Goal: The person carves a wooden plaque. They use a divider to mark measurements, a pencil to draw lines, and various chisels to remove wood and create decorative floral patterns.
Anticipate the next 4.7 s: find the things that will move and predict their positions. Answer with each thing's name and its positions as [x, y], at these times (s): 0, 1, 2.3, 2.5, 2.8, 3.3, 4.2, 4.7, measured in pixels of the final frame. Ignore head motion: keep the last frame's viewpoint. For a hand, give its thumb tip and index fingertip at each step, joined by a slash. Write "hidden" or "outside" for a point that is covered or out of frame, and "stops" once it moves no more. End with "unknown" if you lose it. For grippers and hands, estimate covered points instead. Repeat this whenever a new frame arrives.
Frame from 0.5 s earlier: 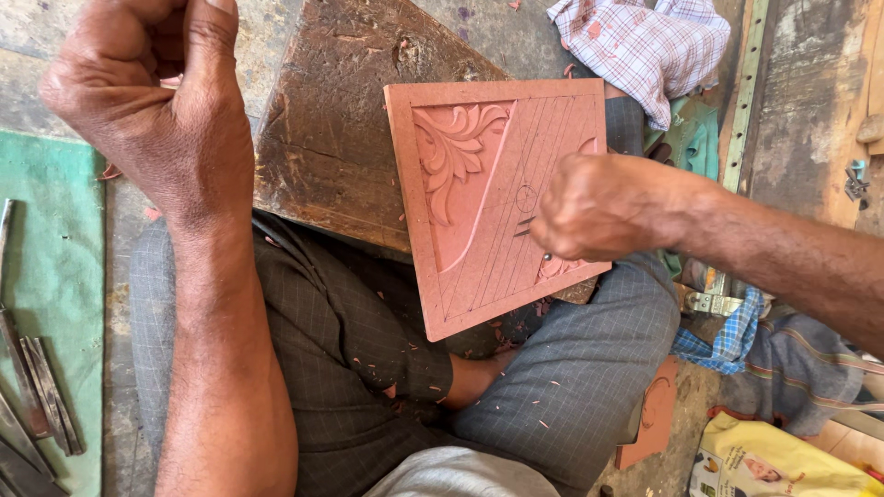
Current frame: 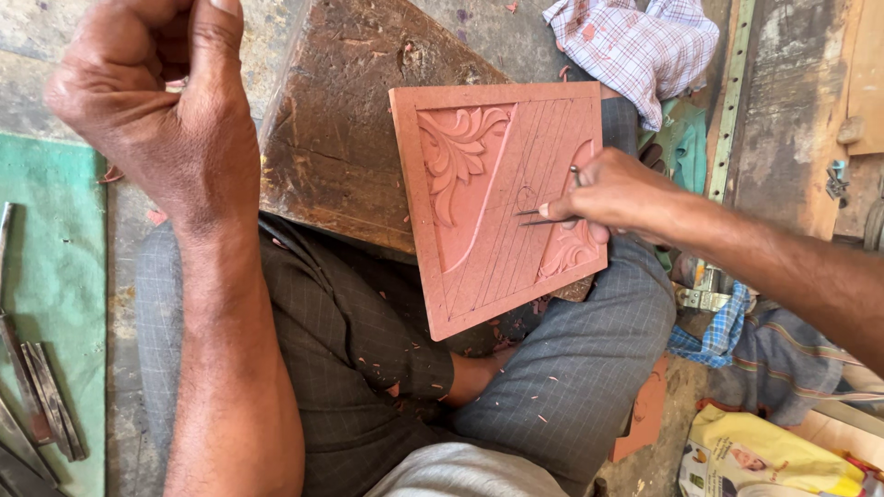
metal divider: [559, 215] [553, 207] [576, 228] [572, 249] [568, 240] [563, 249] [562, 224] [561, 236]
left hand: outside/[218, 5] outside/[207, 18] outside outside outside outside stops
right hand: [557, 210]/[593, 219] [545, 217]/[559, 194] [566, 218]/[570, 234] [559, 234]/[561, 258] [560, 224]/[568, 243] [548, 244]/[556, 260] [555, 233]/[569, 223] [547, 238]/[577, 235]

